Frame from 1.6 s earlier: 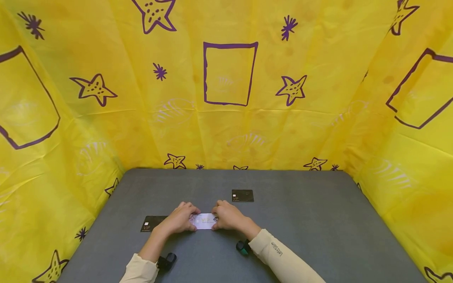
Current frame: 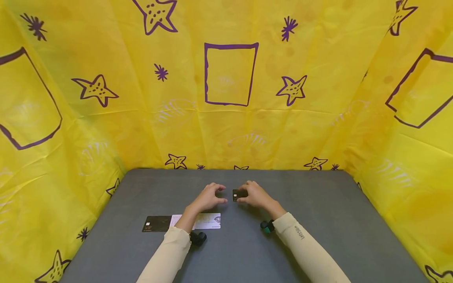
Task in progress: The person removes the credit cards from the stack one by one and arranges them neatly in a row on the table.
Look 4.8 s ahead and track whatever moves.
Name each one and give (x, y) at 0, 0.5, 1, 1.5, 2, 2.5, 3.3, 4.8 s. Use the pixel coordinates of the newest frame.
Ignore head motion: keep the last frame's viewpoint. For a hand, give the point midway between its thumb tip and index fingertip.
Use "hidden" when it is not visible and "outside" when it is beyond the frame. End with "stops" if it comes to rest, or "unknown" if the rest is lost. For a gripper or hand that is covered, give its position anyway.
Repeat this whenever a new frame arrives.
left hand: (223, 196) (231, 195) (236, 197) (236, 197) (236, 197) (235, 196) (232, 194) (227, 199)

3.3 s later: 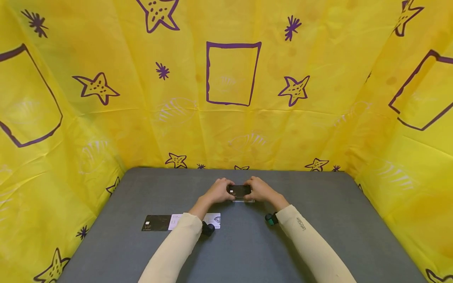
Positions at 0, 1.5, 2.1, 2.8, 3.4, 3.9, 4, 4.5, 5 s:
black credit card: (239, 190) (236, 197) (234, 204) (233, 212) (233, 217) stops
left hand: (232, 194) (227, 199) (224, 208) (223, 216) (222, 222) stops
right hand: (242, 194) (239, 200) (237, 207) (237, 216) (236, 220) stops

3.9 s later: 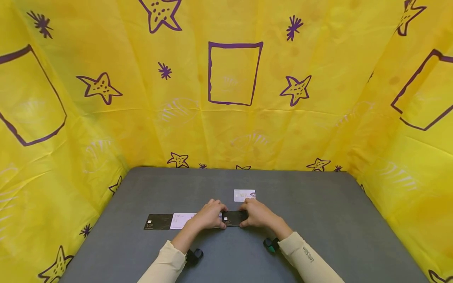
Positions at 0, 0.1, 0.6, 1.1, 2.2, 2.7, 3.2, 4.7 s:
left hand: (224, 222) (224, 223) (223, 223) (223, 223) (222, 222) (226, 213) (234, 202) (237, 197)
right hand: (237, 221) (237, 222) (237, 222) (237, 223) (236, 222) (243, 209) (246, 199) (247, 198)

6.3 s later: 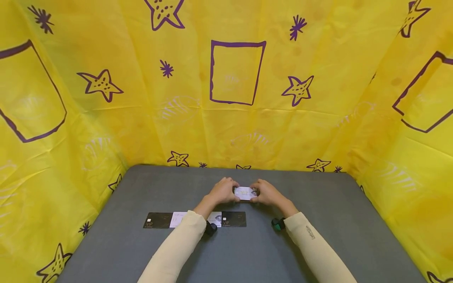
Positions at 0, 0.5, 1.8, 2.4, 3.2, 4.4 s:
white patterned credit card: (246, 193) (246, 194) (253, 205) (257, 211) (258, 218) (258, 219)
left hand: (237, 195) (238, 196) (244, 207) (247, 215) (248, 222) (237, 201)
right hand: (248, 197) (249, 198) (256, 209) (261, 216) (263, 222) (258, 206)

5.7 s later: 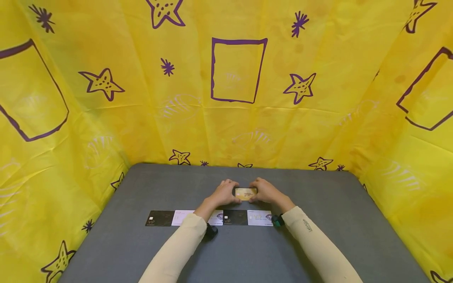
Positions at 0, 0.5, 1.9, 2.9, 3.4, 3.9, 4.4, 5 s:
gold credit card: (246, 194) (246, 194) (246, 194) (247, 194) (249, 194) (252, 193) (257, 195) (262, 198)
left hand: (239, 195) (239, 196) (239, 195) (240, 197) (242, 197) (245, 196) (250, 198) (254, 200)
right hand: (247, 196) (247, 196) (249, 197) (249, 198) (250, 199) (255, 198) (260, 199) (265, 202)

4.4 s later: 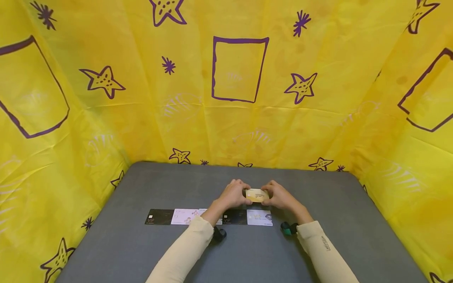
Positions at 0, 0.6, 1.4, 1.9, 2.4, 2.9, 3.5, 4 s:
gold credit card: (257, 195) (262, 198) (273, 205) (280, 212) (284, 217) stops
left hand: (249, 197) (254, 200) (264, 208) (270, 215) (275, 220) stops
right hand: (260, 199) (265, 202) (276, 209) (283, 216) (288, 222) (287, 223) (286, 223) (285, 216)

